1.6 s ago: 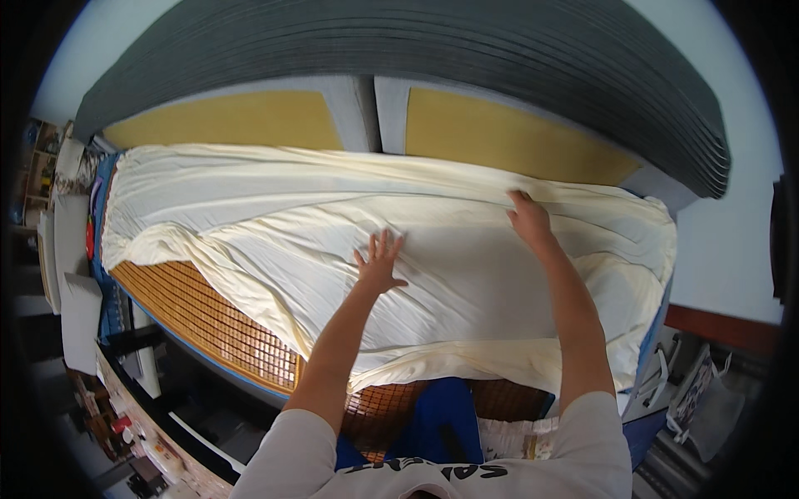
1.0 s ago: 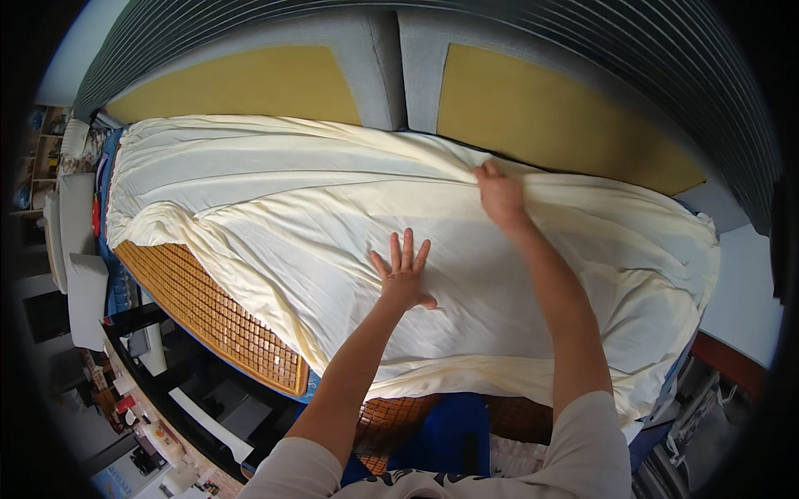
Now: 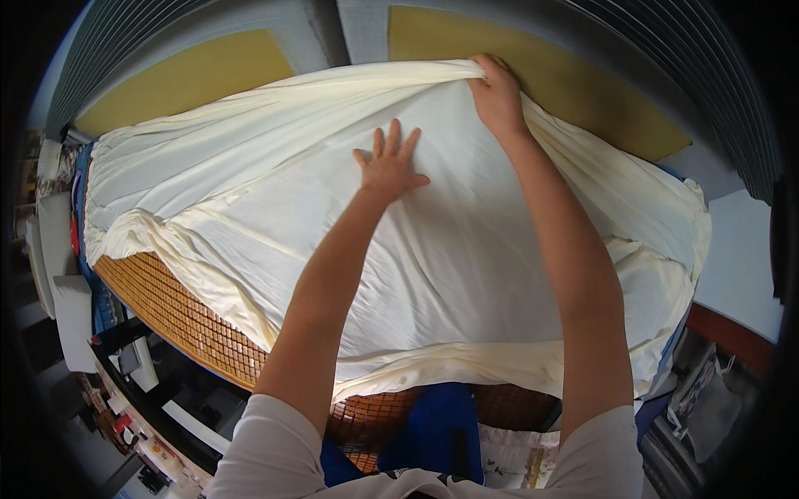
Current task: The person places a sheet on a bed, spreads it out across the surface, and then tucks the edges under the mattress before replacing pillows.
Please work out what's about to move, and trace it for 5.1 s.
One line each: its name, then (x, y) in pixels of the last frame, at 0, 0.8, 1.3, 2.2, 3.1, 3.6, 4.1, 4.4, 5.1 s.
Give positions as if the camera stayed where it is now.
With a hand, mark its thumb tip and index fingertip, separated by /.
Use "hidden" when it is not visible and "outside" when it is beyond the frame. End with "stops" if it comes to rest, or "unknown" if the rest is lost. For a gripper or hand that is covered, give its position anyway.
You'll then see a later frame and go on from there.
cream bed sheet: (399, 218) (460, 237) (501, 241) (523, 239) (526, 237) (382, 231) (258, 199) (150, 218) (202, 147)
left hand: (424, 186)/(415, 134) (437, 192)/(443, 158) (497, 191)/(493, 148) (501, 191)/(490, 148) (514, 186)/(502, 150) (481, 253)/(487, 218) (330, 418)/(324, 394) (201, 426)/(181, 415) (238, 458)/(231, 445)
right hand: (466, 78)/(463, 61) (646, 198)/(651, 180) (688, 196)/(703, 186) (677, 211)/(691, 192) (716, 235)/(723, 229) (661, 232)/(673, 215) (432, 358)/(436, 329) (311, 413)/(309, 390) (212, 355)/(224, 348)

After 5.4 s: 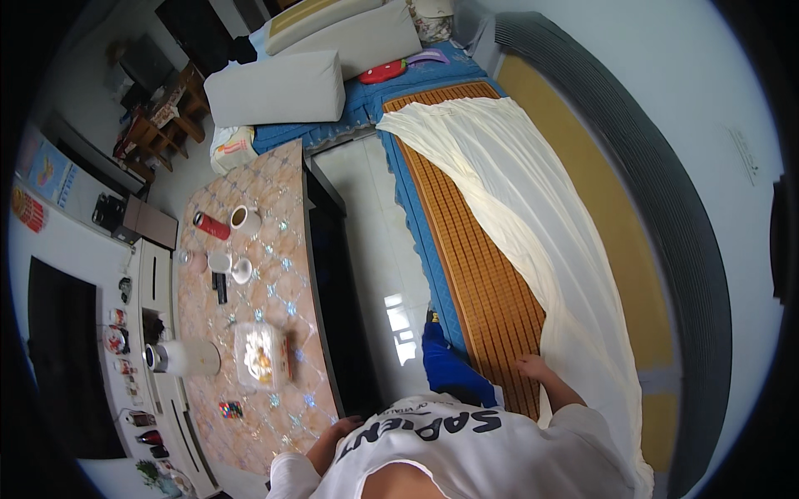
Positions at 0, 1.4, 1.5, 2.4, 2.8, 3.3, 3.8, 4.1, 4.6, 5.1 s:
cream bed sheet: (549, 225) (549, 225) (549, 225) (549, 225) (549, 225) (549, 225) (495, 243) (498, 248) (500, 224) (493, 212)
left hand: (363, 422)/(358, 413) (344, 116)/(346, 119) (348, 112)/(349, 115) (387, 89)/(389, 93) (411, 83)/(413, 87) (455, 92)/(459, 93) (499, 123)/(505, 119) (510, 115)/(512, 114) (507, 93)/(514, 97) (499, 84)/(505, 93)
right hand: (518, 361)/(521, 366) (439, 211)/(444, 216) (432, 189)/(431, 197) (382, 172)/(380, 175) (380, 164)/(378, 167) (413, 146)/(417, 152) (432, 115)/(443, 118) (444, 114)/(449, 116) (434, 91)/(439, 98) (419, 90)/(420, 97)

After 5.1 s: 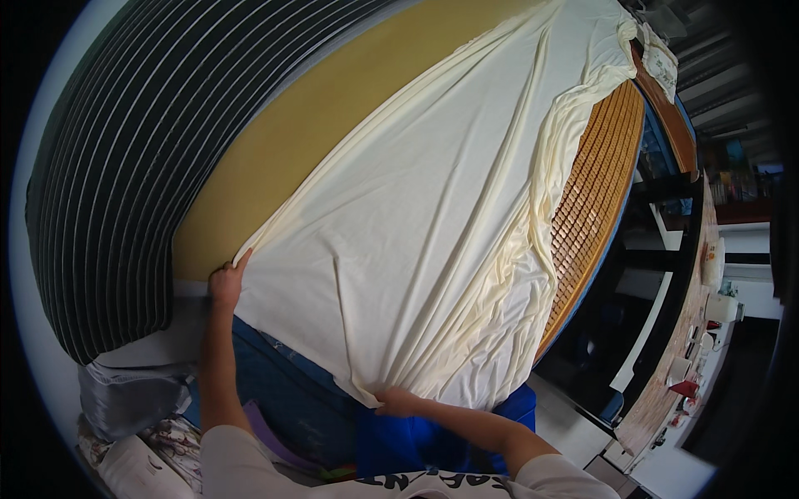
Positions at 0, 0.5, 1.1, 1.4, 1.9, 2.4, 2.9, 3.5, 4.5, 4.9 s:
cream bed sheet: (456, 187) (448, 200) (436, 214) (436, 215) (445, 218) (465, 180) (527, 147) (497, 175) (496, 203) (483, 206)
left hand: (230, 272)/(246, 248) (222, 289)/(230, 274) (250, 306)/(244, 308) (245, 299)/(246, 304) (206, 303)/(204, 304) (410, 328)/(410, 317) (561, 295)/(558, 281) (548, 344)/(541, 323) (427, 453)/(424, 445) (412, 460)/(409, 460)
right hand: (377, 414)/(378, 402) (374, 422)/(379, 413) (376, 412)/(386, 406) (377, 414)/(382, 406) (354, 424)/(360, 420) (529, 287)/(550, 270) (544, 333)/(539, 329) (598, 275)/(596, 277) (580, 310)/(580, 308) (575, 303)/(584, 298)

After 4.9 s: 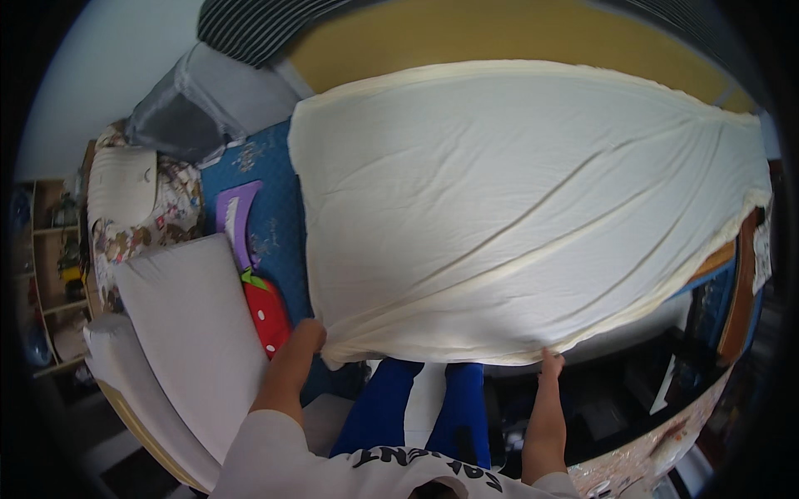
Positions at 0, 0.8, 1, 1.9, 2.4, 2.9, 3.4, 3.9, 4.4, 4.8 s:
cream bed sheet: (537, 200) (497, 186) (493, 186) (563, 202) (583, 216) (570, 227) (587, 221) (639, 201) (569, 160) (569, 160)
left hand: (315, 340)/(313, 339) (311, 183)/(310, 186) (299, 180)/(297, 183) (346, 272)/(338, 247) (345, 345)/(344, 333) (349, 342)/(350, 331) (358, 335)/(356, 324) (413, 339)/(405, 336) (599, 310)/(589, 310) (644, 291)/(636, 294)
right hand: (546, 348)/(556, 354) (435, 277)/(432, 273) (440, 267)/(439, 261) (513, 331)/(531, 310) (495, 412)/(496, 407) (485, 412)/(486, 405) (503, 409)/(503, 403) (584, 381)/(581, 375) (661, 367)/(657, 364) (705, 328)/(702, 329)

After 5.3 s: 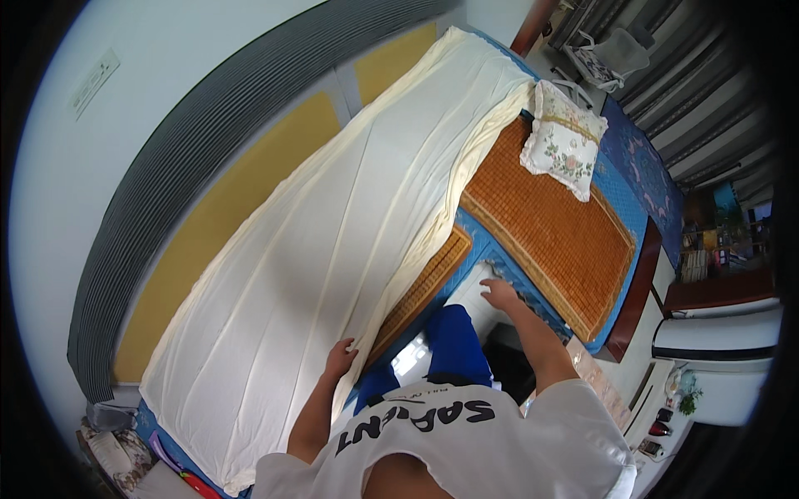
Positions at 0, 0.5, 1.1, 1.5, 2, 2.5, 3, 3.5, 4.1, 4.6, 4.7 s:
cream bed sheet: (343, 237) (343, 237) (371, 243) (373, 231) (378, 245) (367, 261) (335, 277) (312, 298) (289, 307) (278, 343) (280, 346)
left hand: (357, 351)/(353, 340) (440, 258)/(426, 246) (466, 258)/(459, 253) (456, 283)/(456, 285) (443, 277)/(441, 272) (433, 324)/(430, 324) (409, 329)/(399, 323) (370, 377)/(371, 376) (317, 437)/(318, 435) (303, 444)/(305, 444) (301, 446)/(301, 443)
right hand: (483, 295)/(482, 283) (483, 190)/(472, 178) (496, 184)/(489, 185) (498, 187)/(494, 187) (493, 205)/(479, 201) (479, 248)/(476, 247) (444, 286)/(417, 276) (416, 308)/(411, 306) (403, 300)/(400, 298) (326, 402)/(308, 394) (331, 406)/(321, 401)

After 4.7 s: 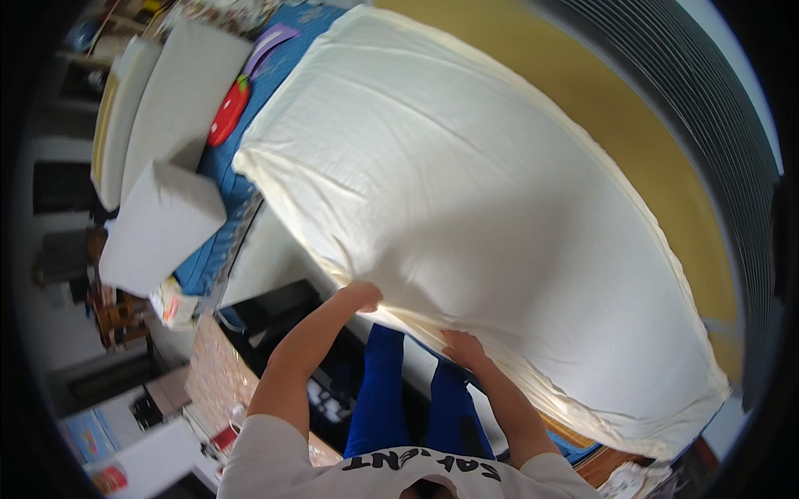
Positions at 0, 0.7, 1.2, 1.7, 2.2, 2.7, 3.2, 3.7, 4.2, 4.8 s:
cream bed sheet: (493, 237) (508, 226) (500, 222) (502, 219) (489, 216) (460, 203) (460, 203) (432, 184) (449, 195) (448, 188)
left hand: (373, 310)/(373, 302) (466, 192)/(473, 144) unknown
right hand: (446, 352)/(447, 332) (586, 149)/(587, 149) (574, 148)/(577, 144) (588, 143)/(593, 128) (525, 114)/(536, 102) (447, 228)/(459, 203) unknown

